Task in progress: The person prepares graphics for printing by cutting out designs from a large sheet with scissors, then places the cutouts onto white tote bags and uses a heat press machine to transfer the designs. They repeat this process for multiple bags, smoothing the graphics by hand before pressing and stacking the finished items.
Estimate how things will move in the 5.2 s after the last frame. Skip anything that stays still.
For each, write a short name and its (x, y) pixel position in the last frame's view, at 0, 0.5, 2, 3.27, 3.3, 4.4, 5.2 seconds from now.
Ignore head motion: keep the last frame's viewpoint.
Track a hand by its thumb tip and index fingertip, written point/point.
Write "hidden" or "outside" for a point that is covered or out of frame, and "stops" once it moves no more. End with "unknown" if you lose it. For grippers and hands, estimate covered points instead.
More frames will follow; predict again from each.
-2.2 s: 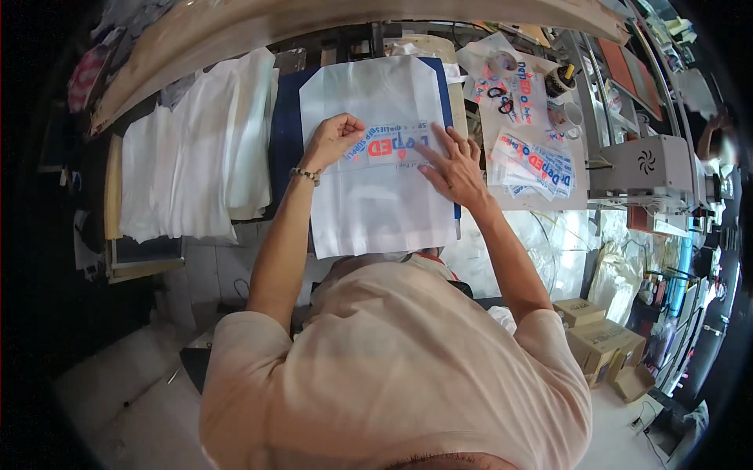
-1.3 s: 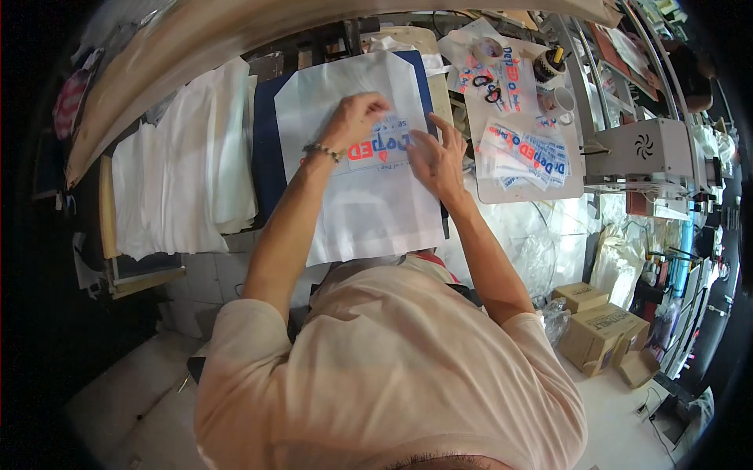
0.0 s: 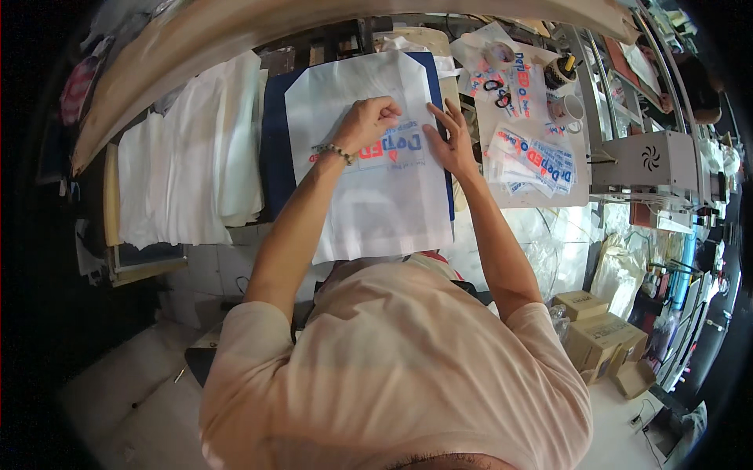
left hand: (395, 123)/(397, 114) (400, 122)/(398, 110) (376, 108)/(376, 100) (378, 107)/(377, 100) (378, 107)/(377, 100) (379, 107)/(378, 99) (402, 121)/(401, 109)
right hand: (424, 129)/(430, 107) (426, 140)/(427, 132) (413, 154)/(404, 129) (407, 129)/(409, 119) (407, 129)/(409, 119) (418, 95)/(414, 94) (423, 142)/(422, 135)

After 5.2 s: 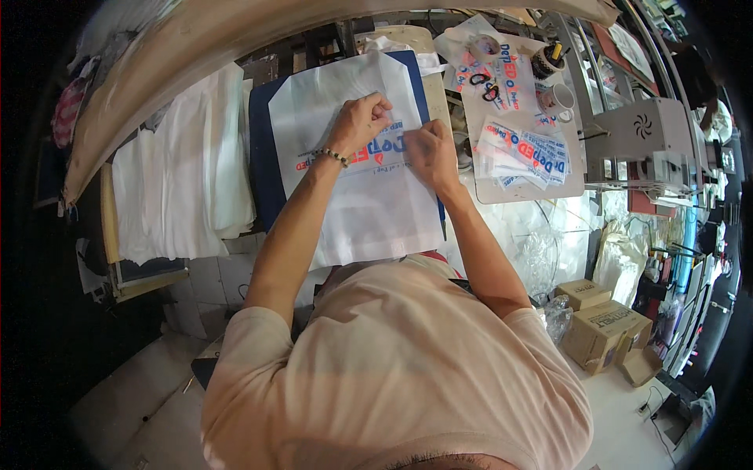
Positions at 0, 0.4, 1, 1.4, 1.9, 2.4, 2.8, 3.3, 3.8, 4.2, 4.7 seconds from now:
small clear transfer film strip with blue lettering: (382, 130) (385, 128) (385, 128) (380, 128) (371, 117) (370, 121) (371, 122) (382, 128) (386, 129) (385, 128) (373, 131)
left hand: (388, 121)/(386, 109) (387, 121)/(385, 109) (385, 122)/(384, 111) (376, 122)/(377, 113) (368, 109)/(368, 102) (367, 117)/(367, 109) (366, 117)/(368, 110) (378, 122)/(382, 120) (380, 122)/(386, 118) (381, 121)/(384, 117) (359, 130)/(355, 122)

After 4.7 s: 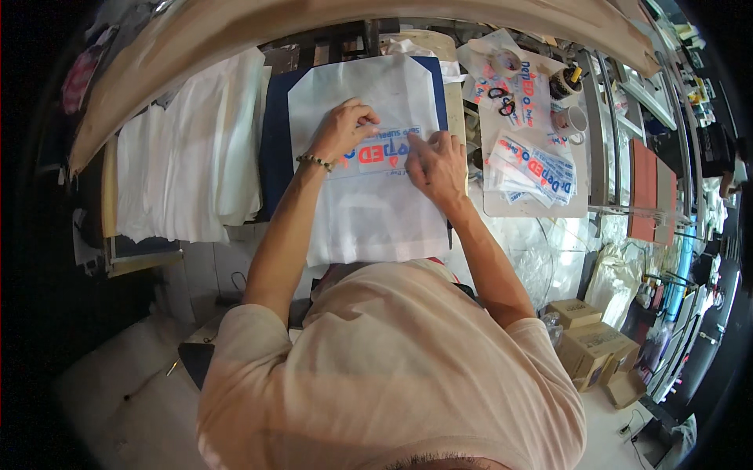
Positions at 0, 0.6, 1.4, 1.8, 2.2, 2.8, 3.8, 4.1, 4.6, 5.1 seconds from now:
red heat press upper platen with lever handle: (329, 12) (329, 12) (329, 12) (329, 12) (329, 12) (329, 12) (329, 12) (329, 12) (344, 213) (373, 211)
left hand: (375, 131)/(372, 122) (376, 129)/(375, 122) (376, 127)/(375, 120) (377, 127)/(376, 119) (376, 129)/(375, 121) (375, 135)/(381, 129) (342, 202)/(337, 186) (230, 229)/(205, 208) (217, 321)/(144, 308) (389, 279)/(365, 283)
right hand: (415, 158)/(412, 137) (416, 159)/(411, 136) (414, 157)/(407, 135) (414, 158)/(407, 135) (414, 159)/(408, 136) (416, 158)/(411, 137) (426, 148)/(428, 132) (458, 145)/(462, 152) (460, 209)/(452, 218) (458, 222)/(457, 232)

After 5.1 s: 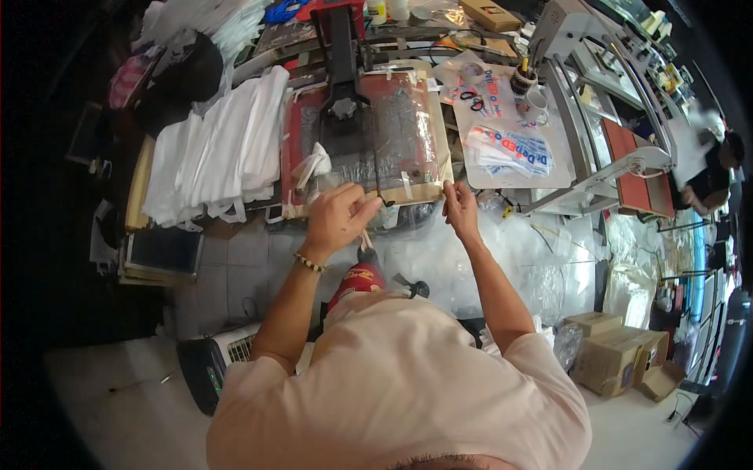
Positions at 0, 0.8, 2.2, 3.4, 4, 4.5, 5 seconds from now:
red heat press upper platen with lever handle: (362, 139) (347, 134) (350, 130) hidden hidden (310, 15) (303, 15)
left hand: (377, 201)/(357, 209) (353, 112)/(341, 113) (353, 111)/(338, 113) unknown
right hand: (443, 184)/(445, 198) (326, 222)/(352, 226) (320, 224)/(350, 225) (401, 142)/(417, 139) (417, 197)/(440, 188) (383, 168)/(405, 138) (393, 169)/(411, 140)

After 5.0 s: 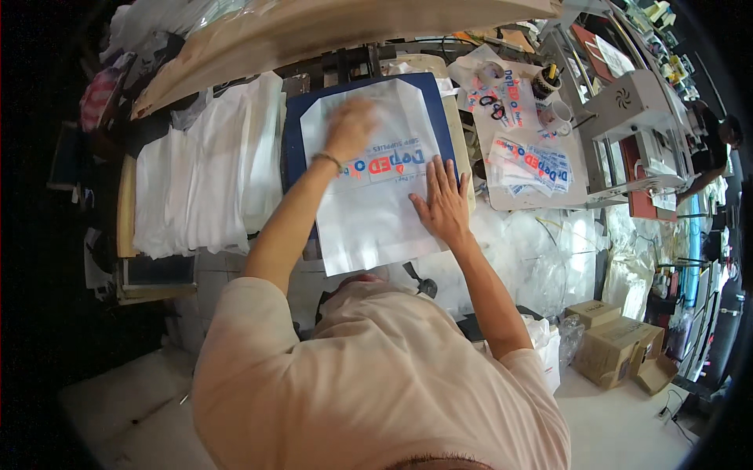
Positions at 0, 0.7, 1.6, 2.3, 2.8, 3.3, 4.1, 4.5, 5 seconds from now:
left hand: (376, 126)/(367, 109) (400, 169)/(393, 137) (410, 146)/(409, 117) (361, 149)/(347, 125) (387, 161)/(392, 133) (388, 154)/(396, 135) (382, 157)/(384, 145) (383, 154)/(382, 150) (385, 148)/(380, 146)
right hand: (415, 196)/(434, 163) (445, 184)/(450, 165) (444, 178)/(445, 154) (399, 172)/(418, 141) (408, 175)/(416, 151) (414, 173)/(415, 157) (410, 174)/(418, 158) (410, 175)/(417, 157) (408, 177)/(409, 160)

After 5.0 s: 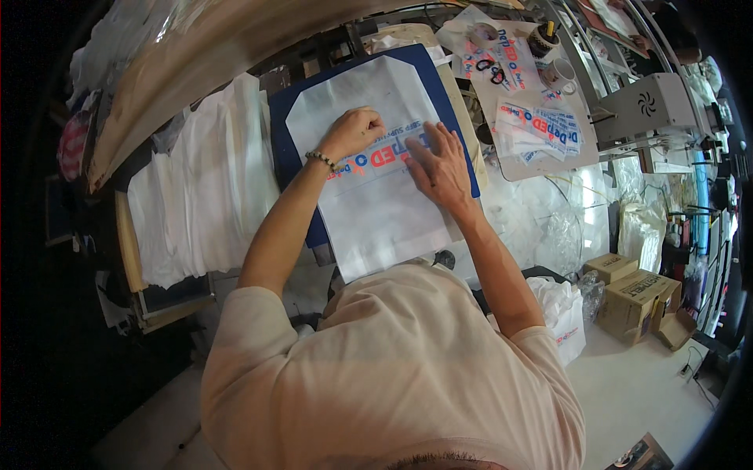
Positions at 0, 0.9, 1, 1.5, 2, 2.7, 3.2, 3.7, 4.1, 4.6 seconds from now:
small clear transfer film strip with blue lettering: (399, 130) (399, 130) (399, 130) (399, 130) (399, 130) (399, 130) (396, 131) (479, 125) (565, 107) (524, 6)
left hand: (382, 131)/(377, 130) (384, 137)/(377, 132) (383, 136)/(379, 134) (389, 143)/(388, 142) (385, 132)/(387, 128) (390, 129)/(386, 125) (368, 137)/(366, 133) (430, 94)/(421, 104) (517, 107)/(511, 104) (500, 21)/(496, 20)

